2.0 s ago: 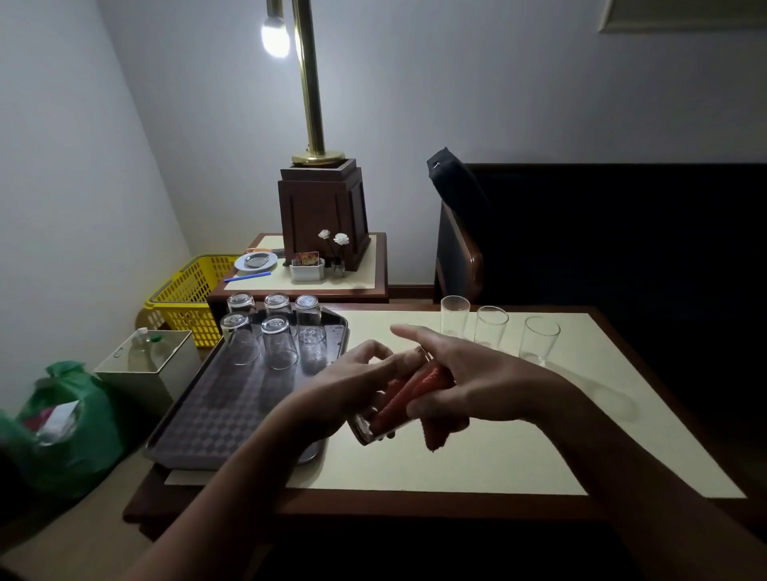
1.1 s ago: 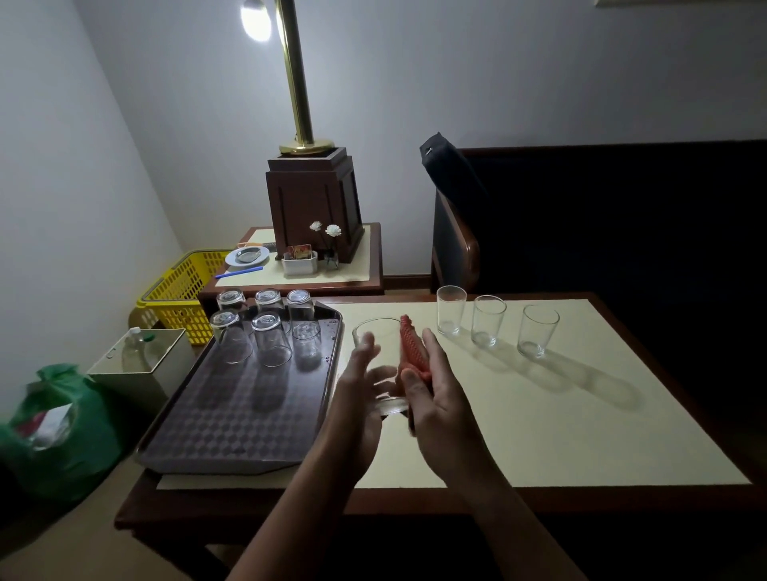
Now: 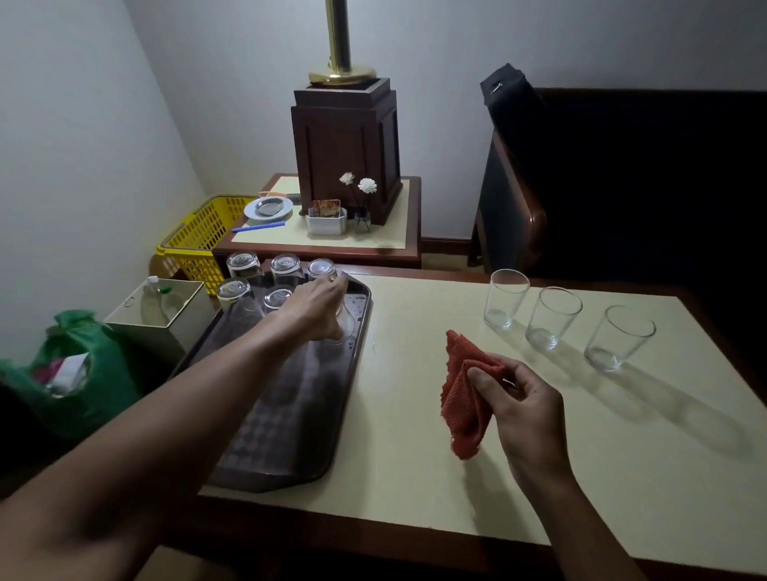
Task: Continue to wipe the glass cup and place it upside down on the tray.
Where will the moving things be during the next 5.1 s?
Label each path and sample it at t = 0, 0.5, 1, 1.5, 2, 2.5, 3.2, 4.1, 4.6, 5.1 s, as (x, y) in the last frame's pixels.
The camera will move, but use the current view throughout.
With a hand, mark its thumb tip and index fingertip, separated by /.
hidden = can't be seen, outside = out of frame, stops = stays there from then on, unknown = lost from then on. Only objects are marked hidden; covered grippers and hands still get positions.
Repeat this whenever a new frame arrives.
red cloth: (467, 394) (492, 387) (566, 404) (620, 403) (566, 380) (524, 429) (497, 456) (513, 469) (510, 496) (487, 536)
clear glass cup: (505, 300) (505, 300) (505, 300) (511, 319) (499, 382) (460, 396) (459, 401) (457, 390) (439, 384) (433, 388)
left hand: (342, 336)/(334, 301) (341, 320)/(346, 281) (506, 322)/(479, 284) (529, 309)/(508, 299) (485, 327)/(504, 345) (429, 345)/(459, 347) (453, 368)/(462, 345) (403, 343)/(445, 313) (393, 334)/(436, 310) (380, 315)/(427, 308)
right hand: (475, 373)/(481, 360) (507, 371)/(508, 354) (585, 397)/(593, 374) (652, 395)/(643, 378) (535, 435)/(564, 362) (513, 481)/(537, 382) (510, 482)/(538, 375) (521, 484)/(538, 391) (502, 538)/(528, 404) (495, 550)/(523, 419)

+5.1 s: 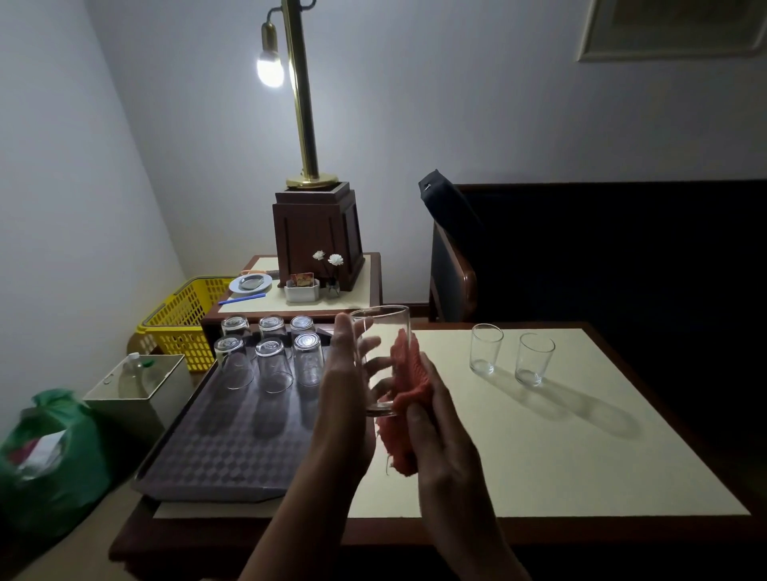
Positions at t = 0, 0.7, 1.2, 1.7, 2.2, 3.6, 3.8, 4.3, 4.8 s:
red cloth: (404, 399) (410, 367) (405, 384) (407, 399) (402, 388) (401, 385) (391, 422) (407, 390) (411, 395)
clear glass cup: (382, 361) (384, 361) (381, 362) (381, 364) (375, 378) (372, 362) (365, 362) (376, 362) (373, 364)
left hand: (348, 316)/(377, 319) (361, 321)/(379, 328) (361, 326)/(391, 329) (370, 329)/(387, 335) (376, 336)/(392, 344) (387, 344)/(396, 346) (364, 338)/(384, 349) (360, 345)/(382, 360) (363, 352)/(387, 369)
right hand: (406, 401)/(417, 345) (400, 390)/(417, 326) (405, 395)/(423, 338) (412, 390)/(421, 344) (397, 392)/(407, 345) (401, 390)/(405, 351) (392, 411)/(401, 371) (400, 404)/(408, 359) (398, 416)/(412, 376)

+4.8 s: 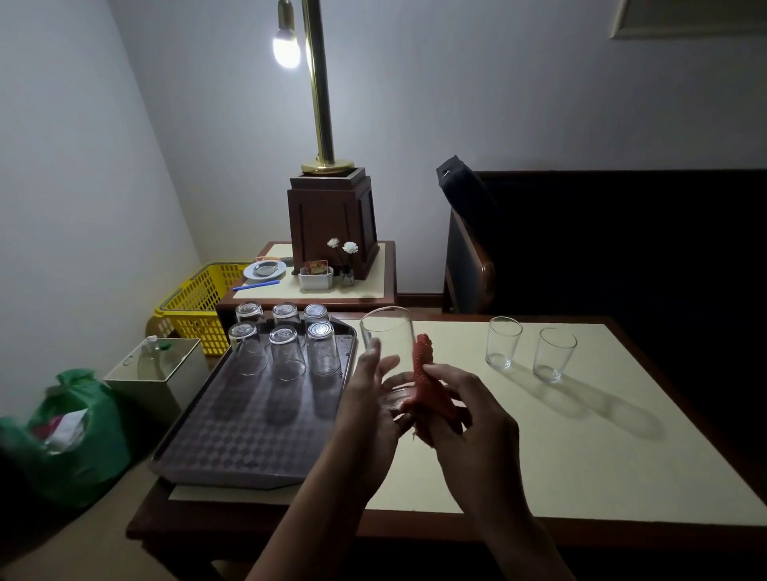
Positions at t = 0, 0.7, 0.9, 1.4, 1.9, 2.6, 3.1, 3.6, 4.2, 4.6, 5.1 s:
red cloth: (428, 391) (431, 390) (432, 390) (413, 416) (400, 404) (401, 389) (527, 389) (593, 407) (454, 372) (427, 376) (431, 380)
clear glass cup: (389, 357) (396, 352) (399, 354) (377, 362) (235, 376) (223, 368) (232, 378) stops
clear glass cup: (503, 343) (503, 343) (503, 343) (503, 343) (503, 343) (503, 343) (503, 343) (504, 341) (424, 361) (399, 367) (407, 361)
left hand: (379, 345)/(403, 362) (400, 339)/(412, 353) (412, 347)/(425, 355) (397, 365)/(382, 354) (268, 396)/(251, 371) (259, 364)/(236, 329) (470, 350)/(449, 322) (524, 350)/(498, 334) (413, 342)/(426, 339) (381, 340)/(399, 337) (378, 330)/(404, 330)
right hand: (414, 411)/(430, 370) (411, 405)/(434, 369) (405, 411)/(432, 370) (410, 410)/(421, 383) (400, 392)/(407, 370) (404, 379)/(406, 362) (530, 372)/(537, 358) (601, 393)/(602, 380) (456, 377)/(467, 331) (427, 375)/(439, 328) (431, 376)/(445, 329)

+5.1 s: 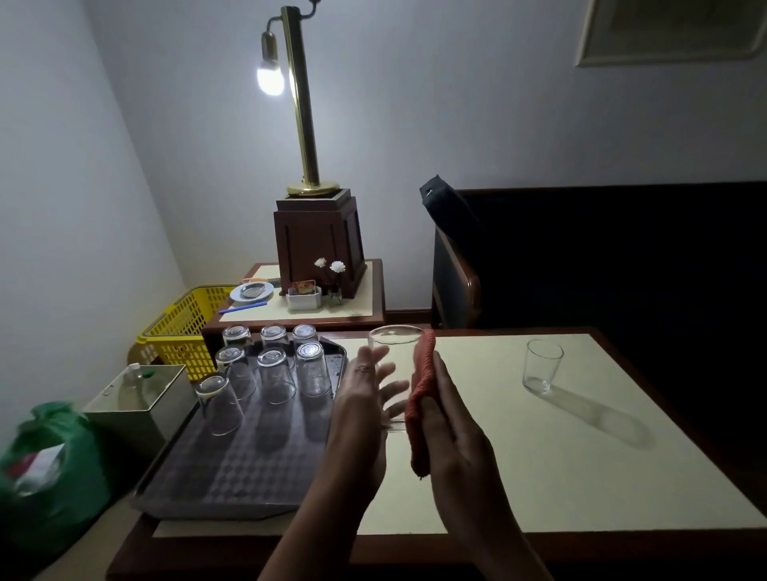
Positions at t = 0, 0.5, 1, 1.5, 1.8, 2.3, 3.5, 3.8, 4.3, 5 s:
red cloth: (421, 395) (415, 385) (419, 391) (413, 387) (424, 393) (431, 385) (416, 404) (418, 410) (418, 438) (429, 422)
left hand: (366, 348)/(392, 347) (392, 340)/(401, 354) (360, 346)/(395, 343) (378, 336)/(398, 346) (371, 344)/(398, 347) (403, 353)/(407, 348) (375, 347)/(398, 356) (396, 346)/(406, 353) (392, 347)/(397, 346) (399, 354)/(403, 349)
right hand: (420, 392)/(432, 344) (416, 394)/(429, 348) (420, 393)/(438, 348) (413, 397)/(430, 346) (437, 380)/(423, 351) (444, 375)/(443, 337) (423, 404)/(425, 354) (438, 385)/(426, 354) (434, 410)/(432, 379) (434, 424)/(435, 382)

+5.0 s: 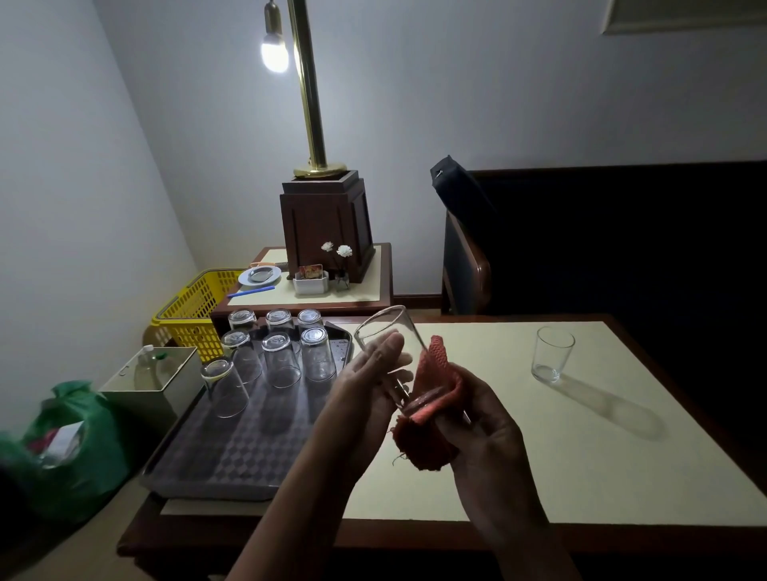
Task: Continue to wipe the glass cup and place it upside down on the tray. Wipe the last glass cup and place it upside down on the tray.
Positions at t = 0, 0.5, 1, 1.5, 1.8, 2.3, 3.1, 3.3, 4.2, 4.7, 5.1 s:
red cloth: (429, 413) (432, 421) (435, 434) (437, 385) (415, 398) (426, 405) (457, 404) (518, 403) (634, 401) (479, 365) (428, 382)
clear glass cup: (399, 357) (402, 357) (406, 365) (408, 385) (389, 382) (292, 385) (271, 392) stops
clear glass cup: (551, 355) (551, 355) (551, 355) (551, 355) (551, 355) (551, 355) (551, 355) (551, 355) (552, 367) (450, 377) (402, 375)
left hand: (399, 343)/(405, 338) (406, 349)/(386, 330) (433, 389)/(400, 328) (393, 348)/(417, 354) (391, 362)/(393, 361) (316, 400)/(295, 378) (339, 379)/(335, 347) (436, 362)/(431, 340) (571, 361)/(546, 349) (461, 354)/(472, 356) (401, 348)/(404, 335)
right hand: (435, 415)/(436, 372) (446, 400)/(448, 361) (454, 398)/(453, 378) (435, 384)/(445, 340) (419, 392)/(418, 353) (433, 383)/(431, 362) (467, 382)/(464, 365) (531, 381)/(531, 365) (655, 380)/(645, 366) (485, 367)/(492, 322) (432, 384)/(439, 329)

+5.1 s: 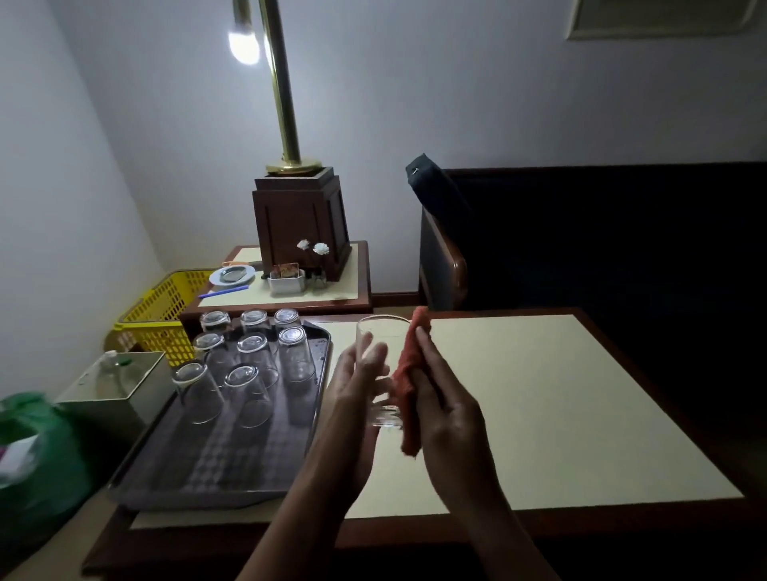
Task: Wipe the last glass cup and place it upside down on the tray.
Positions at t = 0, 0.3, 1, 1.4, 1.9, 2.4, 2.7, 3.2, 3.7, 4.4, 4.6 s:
red cloth: (411, 377) (386, 394) (401, 375) (392, 379) (388, 379) (395, 376) (370, 408) (389, 381) (401, 378) (396, 441) (407, 435)
clear glass cup: (385, 371) (362, 368) (372, 375) (368, 382) (364, 375) (369, 384) (353, 369) (366, 389) (353, 368) (382, 364) (349, 362)
left hand: (383, 344)/(385, 331) (346, 344)/(351, 329) (350, 337)/(371, 339) (349, 339)/(373, 349) (351, 343)/(371, 346) (370, 349)/(380, 351) (328, 328)/(362, 332) (370, 352)/(405, 362) (362, 352)/(373, 359) (389, 378)/(376, 342) (369, 372)/(345, 337)
right hand: (415, 379)/(421, 323) (388, 404)/(393, 347) (405, 375)/(406, 326) (395, 374)/(400, 326) (393, 369)/(401, 324) (401, 364)/(406, 321) (381, 400)/(384, 348) (394, 383)/(394, 339) (404, 395)/(402, 348) (415, 405)/(410, 379) (421, 404)/(415, 383)

